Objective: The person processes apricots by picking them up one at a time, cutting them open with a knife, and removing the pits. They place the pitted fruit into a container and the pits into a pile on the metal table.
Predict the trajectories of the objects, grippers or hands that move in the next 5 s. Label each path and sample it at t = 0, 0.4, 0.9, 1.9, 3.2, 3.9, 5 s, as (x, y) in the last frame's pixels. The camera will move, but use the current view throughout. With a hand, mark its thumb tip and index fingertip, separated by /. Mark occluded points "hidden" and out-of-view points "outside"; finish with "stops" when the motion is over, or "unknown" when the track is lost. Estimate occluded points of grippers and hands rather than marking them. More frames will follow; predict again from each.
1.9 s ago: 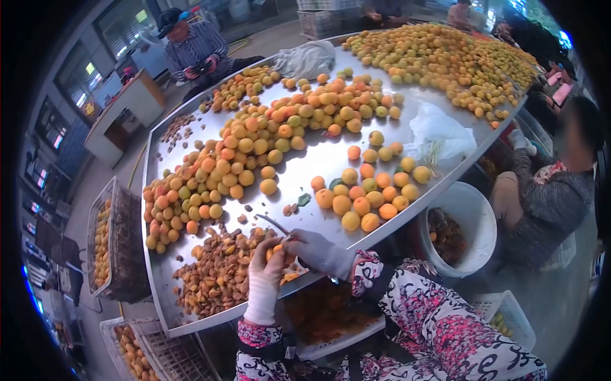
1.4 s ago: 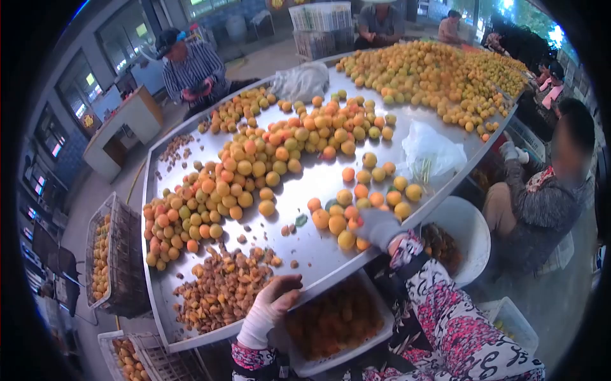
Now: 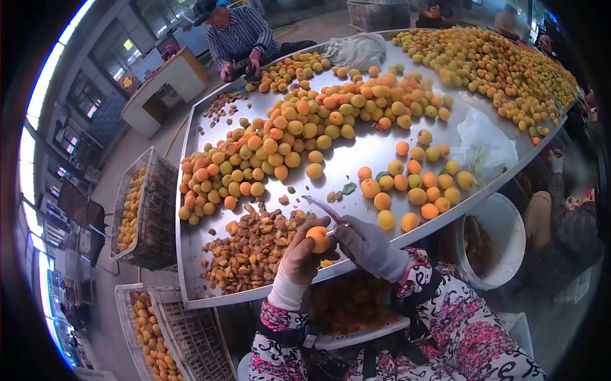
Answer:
curved knife with red handle: (329, 212) (324, 218) (325, 217) (327, 214) (322, 234) (324, 229) (325, 236)
orange apricot: (319, 239) (320, 244) (315, 233) (321, 238) (305, 225) (306, 222) (312, 226)
left hand: (305, 238)/(322, 220) (310, 239)/(325, 228) (322, 232)/(312, 214) (315, 237)/(325, 223) (290, 224)/(306, 215) (303, 224)/(306, 213) (300, 220)/(312, 217)
right hand: (339, 230)/(335, 234) (333, 233)/(334, 230) (340, 219)/(349, 217) (335, 227)/(331, 227) (321, 245)/(325, 242) (324, 240)/(329, 237) (323, 246)/(324, 239)

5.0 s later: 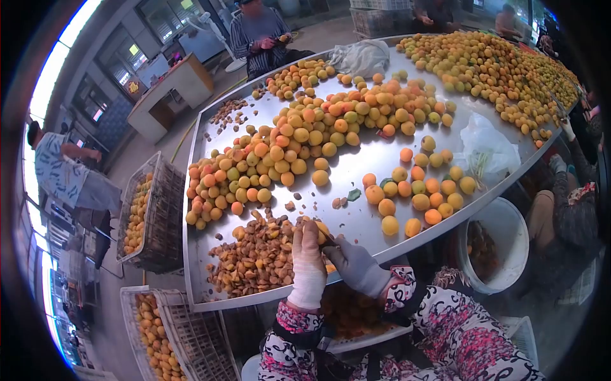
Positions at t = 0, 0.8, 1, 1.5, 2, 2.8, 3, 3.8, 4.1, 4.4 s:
curved knife with red handle: (330, 241) (355, 214) (351, 213) (330, 239) (339, 239) (368, 204) (391, 180) (311, 242) (352, 205) (371, 191)
orange apricot: (318, 231) (344, 242) (339, 239) (328, 245) (317, 251) (352, 257) (349, 258) (311, 242) (301, 247) (339, 281)
left hand: (306, 225)/(317, 223) (352, 244)/(340, 229) (338, 238)/(339, 230) (323, 237)/(340, 235) (296, 235)/(329, 239) (342, 234)/(361, 237) (337, 237)/(354, 243) (304, 228)/(315, 225) (297, 237)/(306, 232) (349, 283)/(350, 268)
right hand: (328, 251)/(330, 245) (342, 219)/(341, 222) (338, 220)/(343, 225) (326, 237)/(336, 233) (333, 242)/(333, 245) (344, 203)/(348, 213) (372, 185)/(364, 201) (313, 250)/(322, 242) (347, 215)/(354, 207) (371, 196)/(378, 189)

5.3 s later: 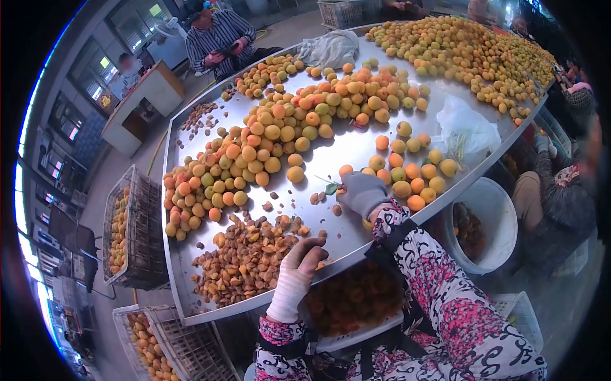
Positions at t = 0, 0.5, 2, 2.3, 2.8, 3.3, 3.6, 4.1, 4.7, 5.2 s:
curved knife with red handle: (336, 188) (332, 194) (311, 219) (311, 222) (302, 223) (310, 233) (309, 242) (308, 236) (310, 234) (311, 243)
yellow-orange apricot: hidden hidden (306, 245) (307, 248) (296, 246) (280, 239) (277, 240) (283, 232) (287, 232) (288, 237)
left hand: (319, 250)/(322, 243) (318, 249)/(322, 242) (289, 242)/(311, 231) (290, 240)/(314, 234) (298, 238)/(300, 232) (269, 243)/(278, 219) (266, 242)/(279, 220) (276, 230)/(281, 218) (297, 241)/(281, 218) (297, 238)/(277, 224)
right hand: (343, 191)/(348, 184) (339, 207)/(348, 194) (318, 234)/(319, 232) (314, 234)/(320, 230) (309, 231)/(316, 228) (318, 246)/(325, 240) (317, 255)/(325, 246) (312, 249)/(314, 238) (313, 246)/(316, 240) (310, 255)/(314, 247)

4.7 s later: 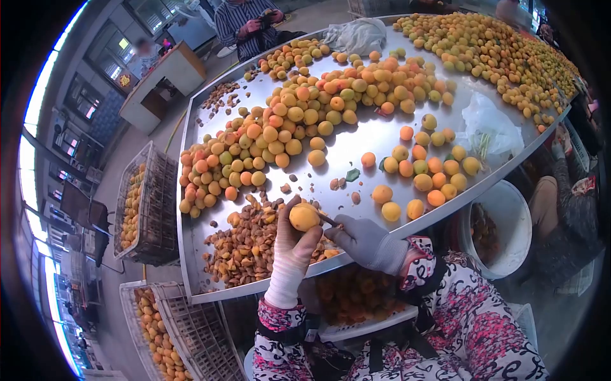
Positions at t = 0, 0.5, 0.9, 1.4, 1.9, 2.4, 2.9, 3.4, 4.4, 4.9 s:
curved knife with red handle: (328, 220) (328, 229) (326, 235) (326, 235) (327, 228) (332, 220) (322, 231) (323, 233) (317, 239) (324, 235)
yellow-orange apricot: (305, 216) (305, 222) (311, 223) (313, 226) (313, 221) (313, 214) (305, 223) (315, 230) (307, 232) (313, 229)
left hand: (315, 226)/(300, 201) (315, 222)/(295, 206) (298, 214)/(313, 210) (297, 215)/(307, 210) (304, 214)/(309, 203) (308, 214)/(310, 204) (306, 215)/(304, 209) (309, 223)/(313, 214) (308, 230)/(302, 218) (314, 227)/(307, 215)
right hand: (330, 232)/(334, 227) (327, 241)/(331, 234) (323, 243)/(327, 228) (317, 241)/(316, 247) (328, 237)/(333, 231) (333, 231)/(338, 227) (323, 242)/(329, 233) (329, 244)/(334, 232) (320, 249)/(328, 242) (325, 246)/(330, 239)

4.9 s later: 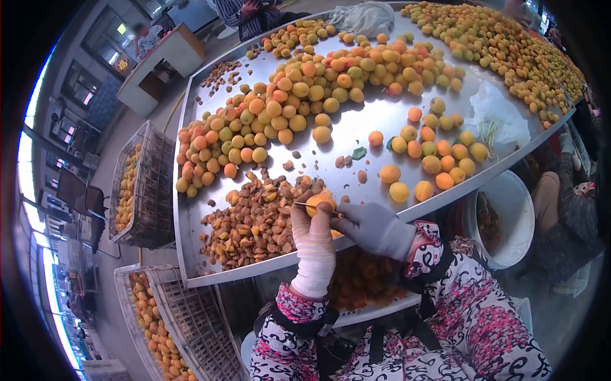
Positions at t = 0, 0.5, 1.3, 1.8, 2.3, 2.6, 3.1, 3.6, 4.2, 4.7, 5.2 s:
curved knife with red handle: (331, 212) (333, 221) (348, 200) (342, 193) (337, 184) (341, 178) (346, 199) (352, 194) (351, 184) (354, 179) (356, 177)
yellow-orange apricot: (320, 206) (250, 198) hidden hidden hidden hidden (334, 214) (336, 213) (338, 212) hidden hidden
left hand: (322, 203)/(314, 191) (258, 201)/(256, 186) (339, 232)/(335, 197) (333, 228)/(335, 193) (340, 218)/(335, 191) (342, 206)/(339, 185) (340, 223)/(334, 203) (337, 211)/(338, 195) (342, 214)/(342, 193) (329, 202)/(332, 188) (326, 195)/(333, 185)
right hand: (333, 224)/(338, 217) (327, 224)/(340, 213) (333, 214)/(327, 212) (334, 209)/(328, 197) (330, 200)/(326, 196) (337, 189)/(336, 183) (335, 210)/(324, 209) (341, 204)/(334, 200) (334, 197)/(332, 200) (334, 190)/(326, 192) (334, 187)/(328, 188)

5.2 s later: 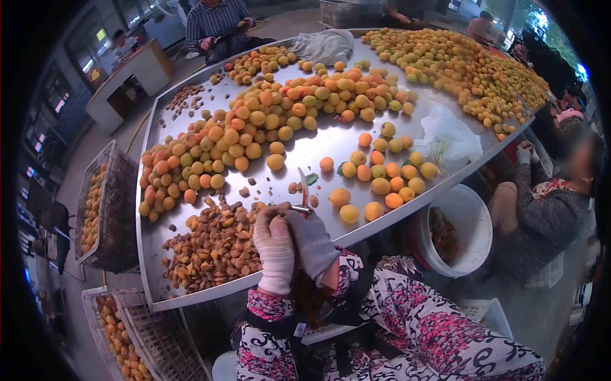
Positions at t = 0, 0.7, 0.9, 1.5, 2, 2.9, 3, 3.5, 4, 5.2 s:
curved knife with red handle: (305, 202) (294, 204) (297, 210) (298, 200) (288, 200) (287, 204) (291, 203) (283, 208) (298, 200) (352, 159)
yellow-orange apricot: hidden (286, 233) (281, 231) hidden hidden (268, 223) (267, 223) (264, 223) (260, 223) (300, 238)
left hand: (278, 219)/(285, 210) (292, 230)/(289, 217) (285, 230)/(285, 218) (271, 211)/(278, 207) (261, 212)/(273, 205) (276, 210)/(274, 211) (277, 210)/(276, 212) (267, 211)/(274, 208) (241, 208)/(262, 203) (280, 216)/(307, 219)
right hand: (285, 212)/(281, 213) (280, 215)/(276, 223) (282, 217)/(275, 225) (279, 207)/(284, 210) (269, 212)/(279, 213) (275, 211)/(270, 224) (280, 209)/(274, 221) (269, 227)/(274, 218) (286, 213)/(284, 207) (327, 159)/(328, 175)

